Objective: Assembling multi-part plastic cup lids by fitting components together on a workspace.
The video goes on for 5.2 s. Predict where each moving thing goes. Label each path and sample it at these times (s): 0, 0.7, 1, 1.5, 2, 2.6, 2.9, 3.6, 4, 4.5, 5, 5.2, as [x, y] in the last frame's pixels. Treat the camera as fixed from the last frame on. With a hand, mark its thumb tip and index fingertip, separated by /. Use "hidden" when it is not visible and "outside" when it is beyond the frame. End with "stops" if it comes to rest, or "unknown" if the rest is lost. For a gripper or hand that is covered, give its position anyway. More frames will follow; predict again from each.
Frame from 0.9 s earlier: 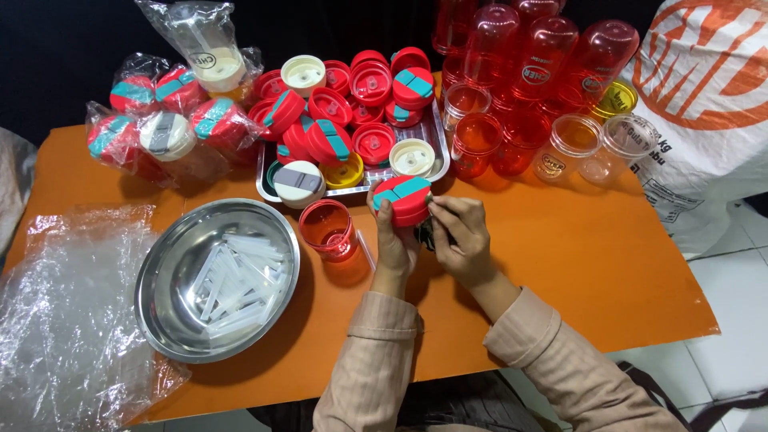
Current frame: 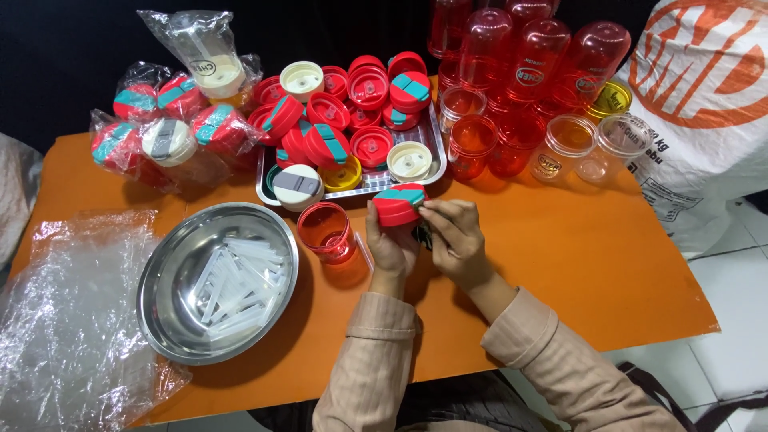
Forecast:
small dark patterned cloth: [424, 232] [426, 233] [424, 234] [424, 234] [409, 220] [423, 242] [413, 236] [404, 208] [401, 207] [408, 204] [421, 217] [409, 204]
left hand: [367, 204]/[395, 193] [385, 205]/[403, 194] [391, 201]/[401, 193] [363, 200]/[392, 194] [360, 205]/[402, 185] [364, 206]/[399, 190] [343, 209]/[392, 191] [386, 217]/[385, 188] [389, 217]/[388, 185] [413, 210]/[391, 181] [402, 203]/[401, 185] [408, 210]/[403, 192]
right hand: [433, 216]/[421, 210] [439, 215]/[424, 211] [434, 218]/[420, 214] [436, 214]/[423, 207] [420, 229]/[405, 223] [433, 221]/[421, 201] [418, 227]/[411, 212] [416, 222]/[405, 214] [411, 223]/[401, 217] [417, 217]/[407, 211] [427, 211]/[424, 202] [421, 217]/[411, 213]

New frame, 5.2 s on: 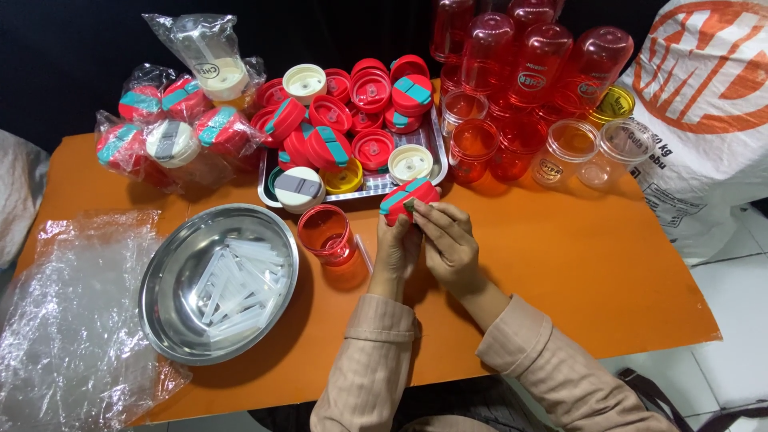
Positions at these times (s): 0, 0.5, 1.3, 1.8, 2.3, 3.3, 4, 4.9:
red lid with teal flip tabs: [409, 200] [402, 198] [399, 203] [403, 201] [402, 201] [413, 203] [406, 197] [410, 220]
small dark patterned cloth: [410, 208] [405, 210] [425, 215] [422, 215] [408, 209] [432, 226] [436, 236] [427, 218]
left hand: [409, 213]/[404, 195] [402, 203]/[403, 192] [381, 204]/[384, 190] [391, 204]/[392, 187] [410, 217]/[391, 184] [390, 210]/[406, 187] [371, 202]/[402, 189] [371, 203]/[414, 203]
right hand: [422, 220]/[412, 216] [417, 229]/[403, 220] [437, 216]/[426, 202] [433, 221]/[421, 209] [423, 228]/[407, 217] [447, 219]/[432, 205] [447, 215]/[442, 194] [421, 214]/[410, 204]

